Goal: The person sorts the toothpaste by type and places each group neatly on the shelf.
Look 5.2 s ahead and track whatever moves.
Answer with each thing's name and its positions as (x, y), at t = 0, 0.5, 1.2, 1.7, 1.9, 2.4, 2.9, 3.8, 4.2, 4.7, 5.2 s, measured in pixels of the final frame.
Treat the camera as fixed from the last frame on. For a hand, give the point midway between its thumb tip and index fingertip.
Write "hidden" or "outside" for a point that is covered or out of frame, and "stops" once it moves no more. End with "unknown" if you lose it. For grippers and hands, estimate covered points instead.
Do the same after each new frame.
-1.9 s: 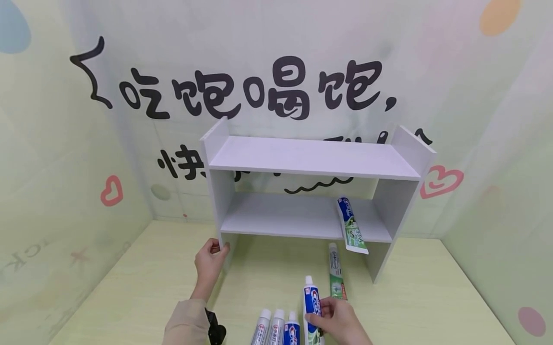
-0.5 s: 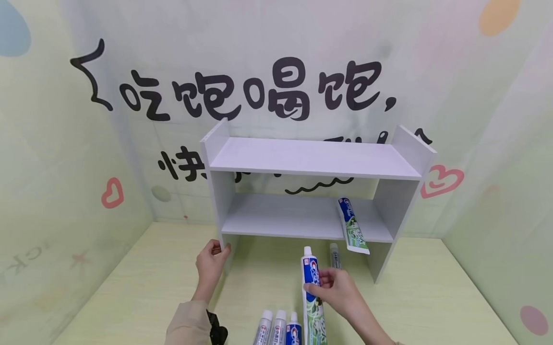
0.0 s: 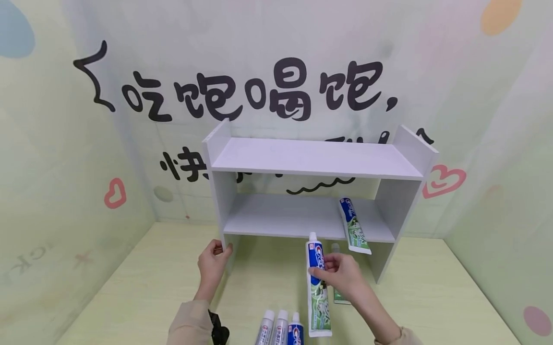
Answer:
blue and green Crest toothpaste tube: (317, 286) (317, 270) (317, 252) (314, 240) (312, 237) (313, 231) (313, 228) (309, 220) stops
right hand: (305, 266) (304, 252) (306, 233) (304, 223) (303, 220) (304, 216) (304, 213) (301, 207) (302, 208) (299, 211) (300, 212)

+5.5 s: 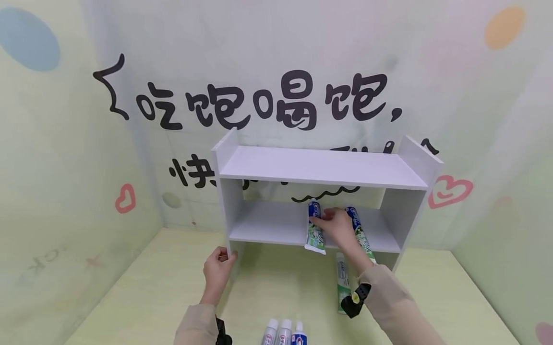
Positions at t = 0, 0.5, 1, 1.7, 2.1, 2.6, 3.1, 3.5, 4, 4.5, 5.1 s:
blue and green Crest toothpaste tube: (299, 341) (299, 341) (299, 341) (299, 341) (299, 341) (299, 341) outside outside outside outside outside
right hand: (308, 215) (309, 225) (310, 240) (306, 292) (300, 313) (293, 331) (290, 338) outside outside unknown

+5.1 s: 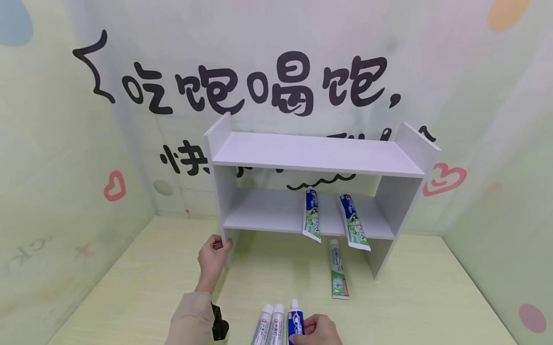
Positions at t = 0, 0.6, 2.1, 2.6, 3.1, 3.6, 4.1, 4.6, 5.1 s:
blue and green Crest toothpaste tube: (296, 333) (295, 318) (277, 279) (267, 256) (266, 236) (265, 214) stops
right hand: (287, 329) (285, 305) (266, 256) (257, 235) (259, 216) (258, 197) stops

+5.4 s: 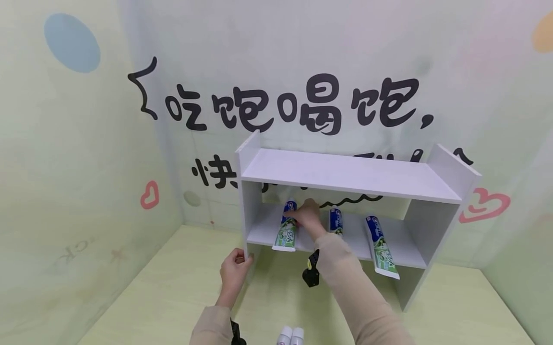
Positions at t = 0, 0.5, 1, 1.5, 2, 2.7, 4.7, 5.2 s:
right hand: (283, 211) (282, 215) (282, 220) (282, 223) (285, 242) (289, 288) unknown

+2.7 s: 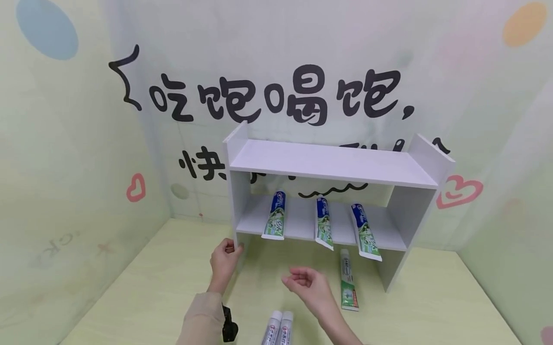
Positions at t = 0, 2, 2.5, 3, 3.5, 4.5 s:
silver and green toothpaste tube: (285, 334) (285, 334) (289, 328) (292, 322) (295, 318) (307, 290)

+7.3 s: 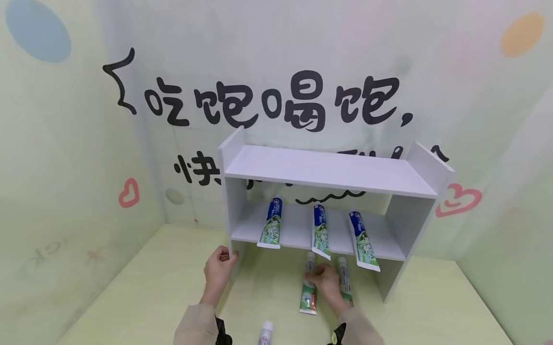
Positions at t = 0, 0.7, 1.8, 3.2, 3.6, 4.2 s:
right hand: (302, 272) (292, 285) (264, 327) unknown

